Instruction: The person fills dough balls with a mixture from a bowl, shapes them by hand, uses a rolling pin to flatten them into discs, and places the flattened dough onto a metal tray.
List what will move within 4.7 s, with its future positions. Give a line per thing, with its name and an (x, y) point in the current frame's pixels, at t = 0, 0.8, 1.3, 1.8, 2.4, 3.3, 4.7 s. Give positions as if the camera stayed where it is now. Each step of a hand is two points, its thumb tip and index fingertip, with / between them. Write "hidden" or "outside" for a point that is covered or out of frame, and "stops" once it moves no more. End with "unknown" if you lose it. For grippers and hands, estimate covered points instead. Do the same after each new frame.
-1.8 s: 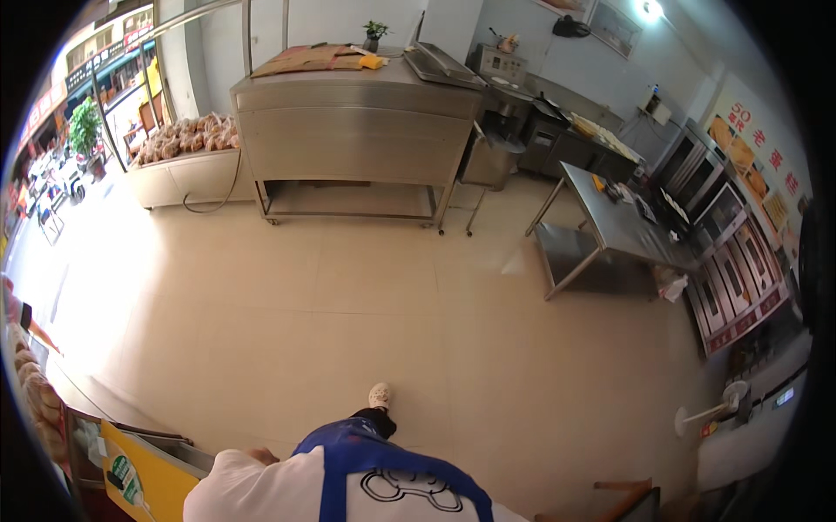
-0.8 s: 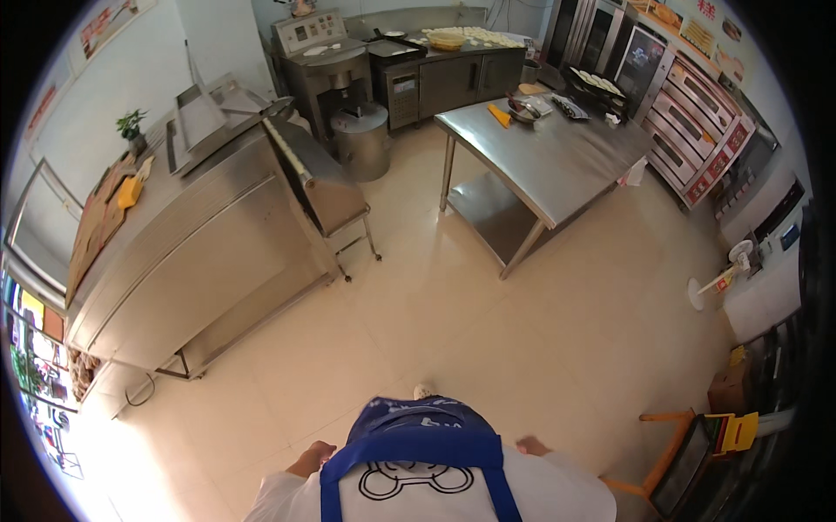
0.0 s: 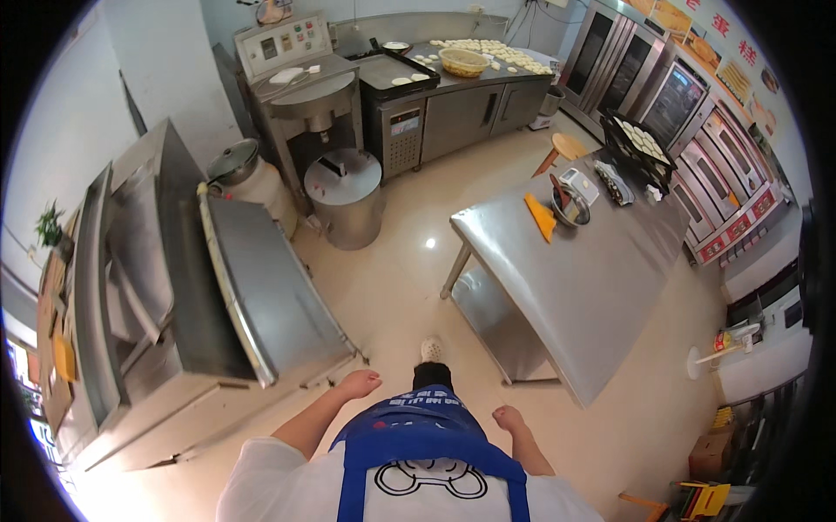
large cream bowl of filling: (462, 61) (462, 61) (462, 61) (462, 61) (462, 67) (466, 84) (467, 62)
pale dough ball: hidden hidden hidden hidden hidden (473, 76) (467, 52)
left hand: (379, 383)/(375, 378) (353, 217)/(351, 218) (421, 137)/(422, 139) (468, 99)/(468, 102) (438, 72)/(432, 78) (467, 88)/(464, 94) (468, 50)/(464, 50)
right hand: (491, 412)/(494, 416) (416, 188)/(417, 189) (487, 196)/(490, 200) (524, 117)/(526, 120) (510, 86)/(511, 89) (477, 78)/(469, 75) (464, 50)/(460, 54)

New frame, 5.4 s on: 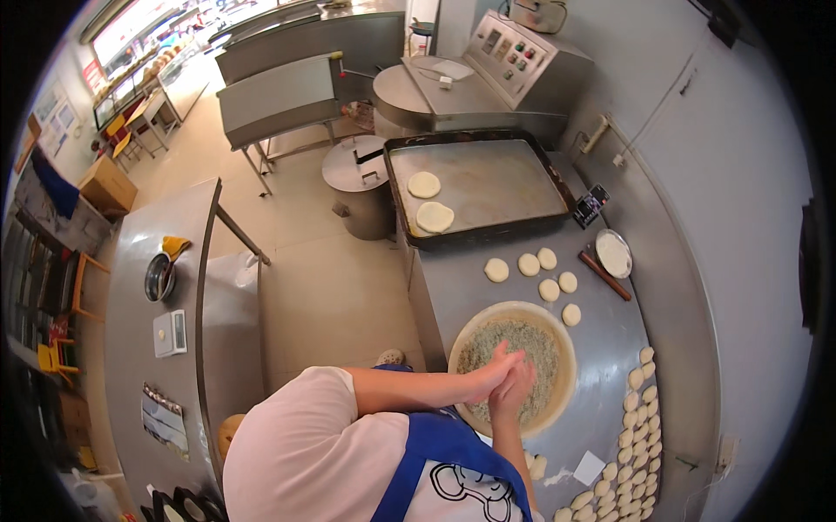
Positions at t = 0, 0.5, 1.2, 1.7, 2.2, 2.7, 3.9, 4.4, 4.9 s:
pale dough ball: (509, 376) (487, 375) (458, 372) (464, 360) (482, 371) (486, 379) (499, 378) (512, 366) (499, 370)
left hand: (518, 354)/(525, 358) (486, 346)/(501, 362) (466, 360)/(473, 366) (470, 345)/(485, 356) (489, 359)/(497, 368) (497, 364)/(504, 371) (506, 371)/(515, 372) (508, 364)/(520, 354) (507, 353)/(523, 364)
right hand: (512, 365)/(505, 365) (490, 366)/(490, 351) (470, 378)/(481, 380) (492, 376)/(482, 387) (504, 376)/(499, 384) (535, 375)/(517, 374) (509, 374)/(506, 366) (530, 362)/(520, 354) (509, 361)/(499, 363)

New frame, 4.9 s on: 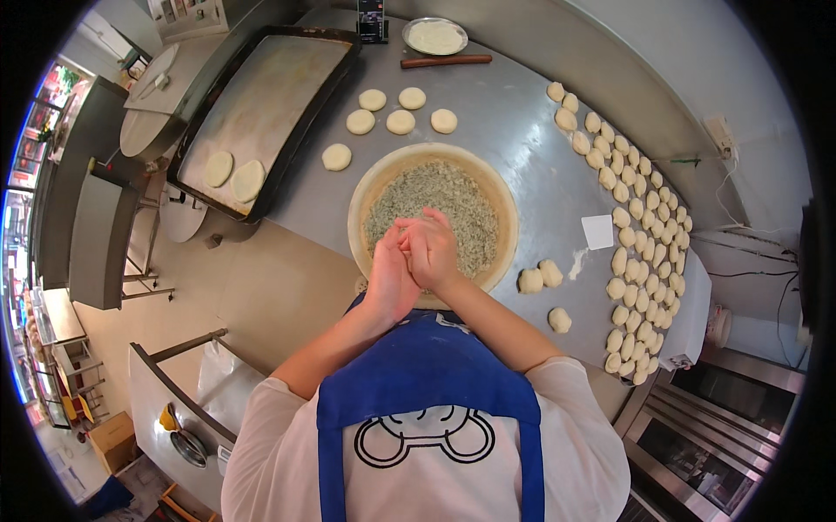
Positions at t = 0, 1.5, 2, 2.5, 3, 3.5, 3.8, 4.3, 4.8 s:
pale dough ball: (408, 251) (553, 232) (402, 211) (335, 224) (312, 225) (316, 220) hidden hidden hidden
left hand: (398, 229)/(424, 221) (411, 254)/(422, 255) (395, 202)/(413, 200) (341, 210)/(372, 212) (343, 233)/(328, 202) (349, 205)/(334, 171) unknown
right hand: (407, 235)/(402, 243) (557, 230)/(551, 221) (398, 210)/(395, 197) (349, 224)/(347, 208) (447, 239)/(455, 218) (456, 247)/(462, 233) (416, 185)/(418, 172) (382, 77)/(380, 66) (376, 40)/(376, 34)

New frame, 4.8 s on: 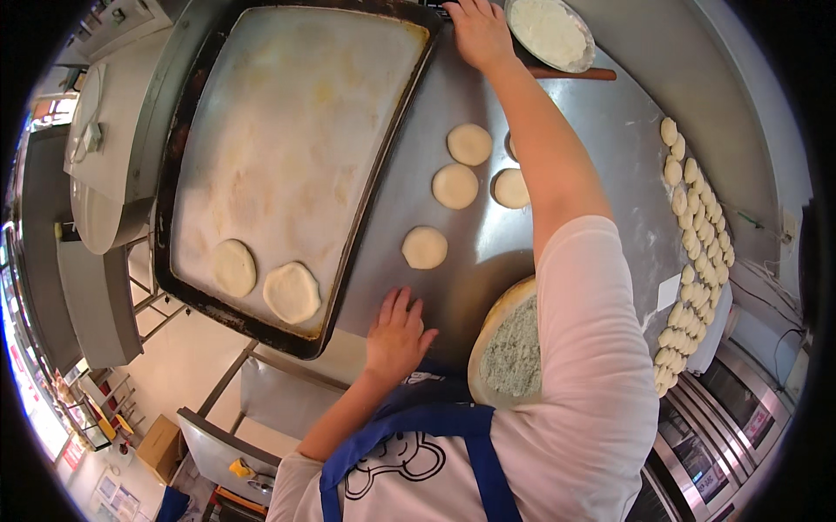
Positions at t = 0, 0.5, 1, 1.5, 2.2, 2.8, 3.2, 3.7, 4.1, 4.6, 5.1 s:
pale dough ball: hidden (407, 336) (405, 329) (491, 238) stops
pale dough ball: (624, 343) (624, 343) (624, 343) (624, 343) (654, 341) (561, 395) (571, 388) (544, 412) (553, 396) (505, 385) (489, 378)
left hand: (433, 335)/(419, 296) (411, 332)/(394, 319) (400, 328)/(387, 310) (440, 215)/(442, 211) (479, 370)/(477, 346) (555, 379)/(568, 365) (562, 388)/(565, 360) (545, 399)/(568, 368) (548, 382)/(555, 358) (493, 368)/(525, 355) (489, 366)/(500, 357)
right hand: (454, 17)/(450, 5) (579, 214)/(582, 202) (587, 304)/(596, 293) (586, 378)/(596, 372) (648, 334)/(661, 332) (587, 385)/(596, 370) (583, 387)/(577, 370) (557, 404)/(545, 398) (564, 403)/(562, 386) (509, 367)/(500, 354) (500, 323)/(517, 309)

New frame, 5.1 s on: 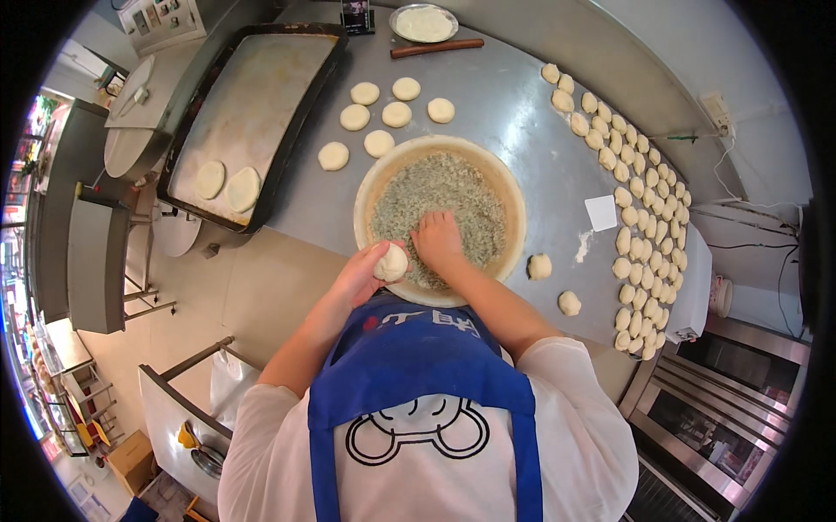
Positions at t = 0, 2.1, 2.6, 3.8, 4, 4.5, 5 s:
pale dough ball: (391, 262) (415, 232) (404, 234) (427, 240) (456, 234) (513, 224) (553, 218)
left hand: (384, 241)/(402, 244) (417, 225)/(422, 209) (401, 222)/(407, 210) (415, 220)/(442, 212) (409, 207)/(437, 205) (438, 221)/(450, 219) (440, 227)/(453, 238)
right hand: (411, 234)/(428, 224) (429, 241)/(428, 225) (451, 230)/(450, 223) (431, 223)/(419, 222) (424, 220)/(424, 230) (454, 212)/(432, 204) (561, 215)/(556, 207)

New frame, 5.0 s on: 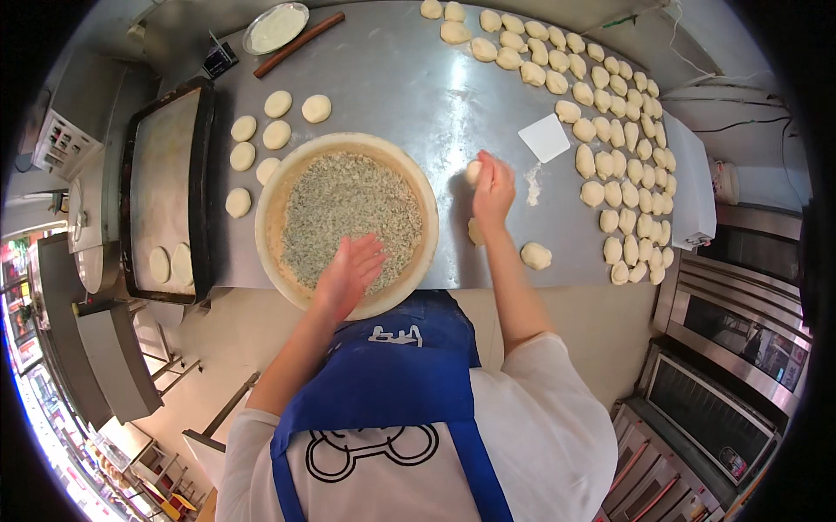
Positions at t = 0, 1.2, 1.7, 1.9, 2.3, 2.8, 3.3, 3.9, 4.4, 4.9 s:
pale dough ball: (475, 172) (328, 258) hidden hidden hidden (271, 263) (268, 265) (272, 257) (271, 259) (251, 230)
left hand: (343, 236)/(372, 236) (311, 232)/(332, 221) (256, 259)/(283, 236) (252, 251)/(281, 235) (283, 242)/(255, 222) (276, 222)/(248, 205) (274, 235)/(251, 216) (269, 248)/(263, 254) (265, 230)/(252, 222) (253, 234)/(255, 238)
right hand: (487, 164)/(480, 156) (313, 241)/(306, 231) (264, 269)/(255, 253) (258, 264)/(251, 240) (390, 240)/(387, 227) (404, 241)/(393, 232) (404, 241)/(392, 231) (395, 237)/(391, 232) (398, 238)/(393, 233) (489, 212)/(506, 207)

